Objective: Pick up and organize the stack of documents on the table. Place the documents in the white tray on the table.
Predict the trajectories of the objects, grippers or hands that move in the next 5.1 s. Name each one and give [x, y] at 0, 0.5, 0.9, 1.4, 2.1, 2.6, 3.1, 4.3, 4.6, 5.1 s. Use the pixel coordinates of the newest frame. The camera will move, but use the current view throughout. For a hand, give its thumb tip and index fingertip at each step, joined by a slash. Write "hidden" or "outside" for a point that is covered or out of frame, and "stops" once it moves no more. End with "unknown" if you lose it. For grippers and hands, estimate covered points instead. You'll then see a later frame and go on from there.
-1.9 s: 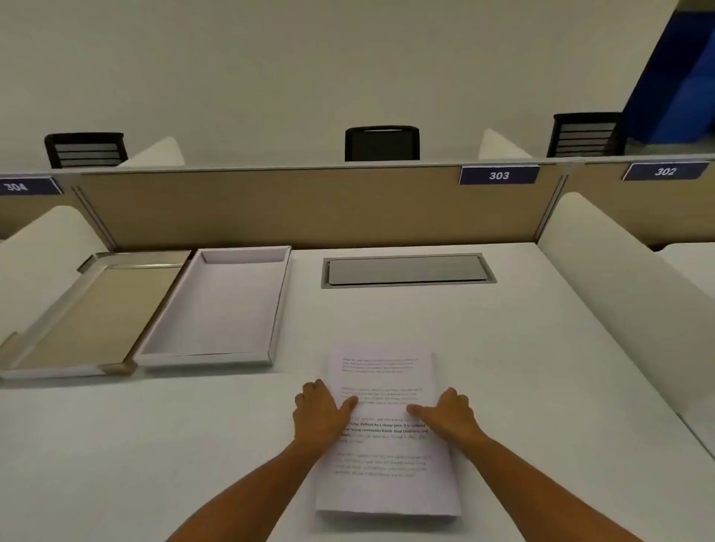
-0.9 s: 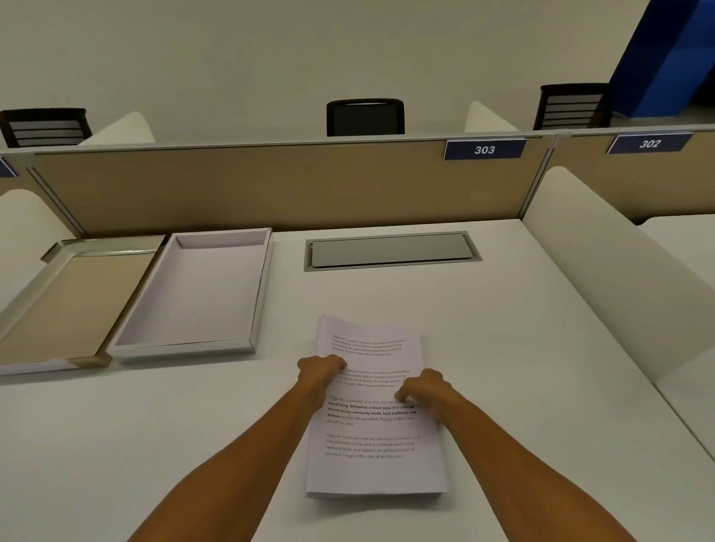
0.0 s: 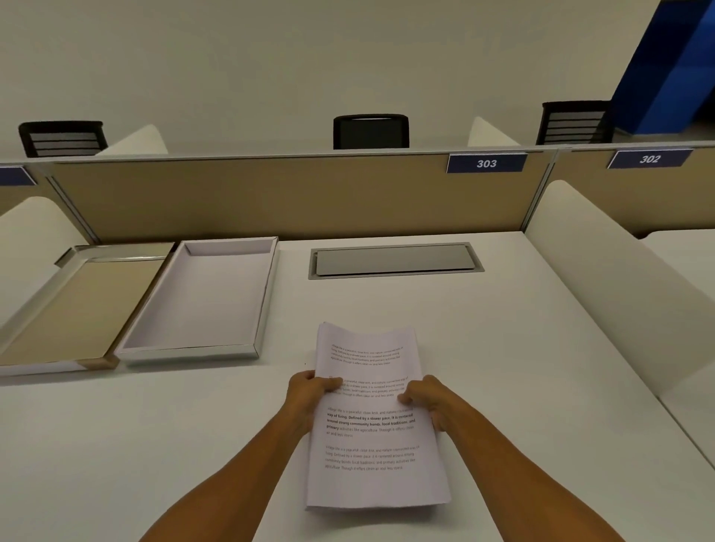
stack of printed white documents: [372, 411] [373, 404] [373, 366] [367, 359] [368, 359] [369, 363] [368, 360] [333, 359] [289, 352] [224, 302]
left hand: [343, 388]/[336, 380] [341, 370]/[326, 361] [339, 347]/[323, 334] [336, 362]/[324, 339] [334, 362]/[327, 346] [338, 366]/[326, 345] [338, 364]/[328, 345] [307, 352]/[304, 346] [247, 325]/[254, 338] [174, 277]/[190, 294]
right hand: [401, 404]/[408, 396] [404, 395]/[421, 376] [406, 357]/[419, 348] [392, 363]/[401, 338] [391, 361]/[397, 342] [395, 361]/[401, 344] [398, 357]/[400, 342] [358, 337]/[360, 341] [315, 327]/[318, 334] [254, 277]/[255, 286]

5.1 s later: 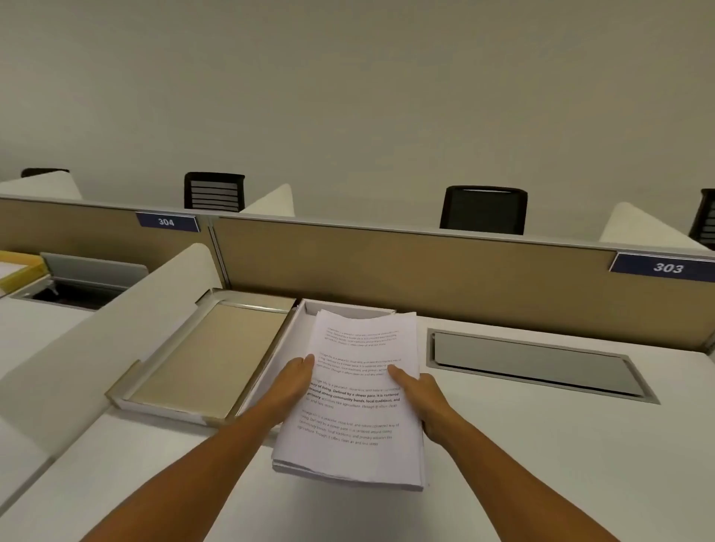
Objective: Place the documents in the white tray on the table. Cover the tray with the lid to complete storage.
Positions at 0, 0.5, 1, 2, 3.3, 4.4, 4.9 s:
stack of printed white documents: [357, 393] [330, 355] [328, 363] [326, 370] [326, 370] [326, 370] hidden
gold-edged cardboard box lid: [209, 356] [209, 356] [209, 356] [209, 356] [208, 329] [312, 343] [326, 362]
left hand: [311, 354]/[320, 372] [298, 329]/[306, 340] [297, 339]/[302, 351] [261, 345]/[253, 336] [224, 380]/[190, 372] [268, 392]/[275, 378] [285, 372]/[272, 366]
right hand: [391, 370]/[387, 378] [359, 338]/[358, 343] [353, 346]/[356, 353] [351, 358]/[363, 345] [357, 380]/[385, 364] [364, 315]/[353, 326] [368, 381]/[390, 373]

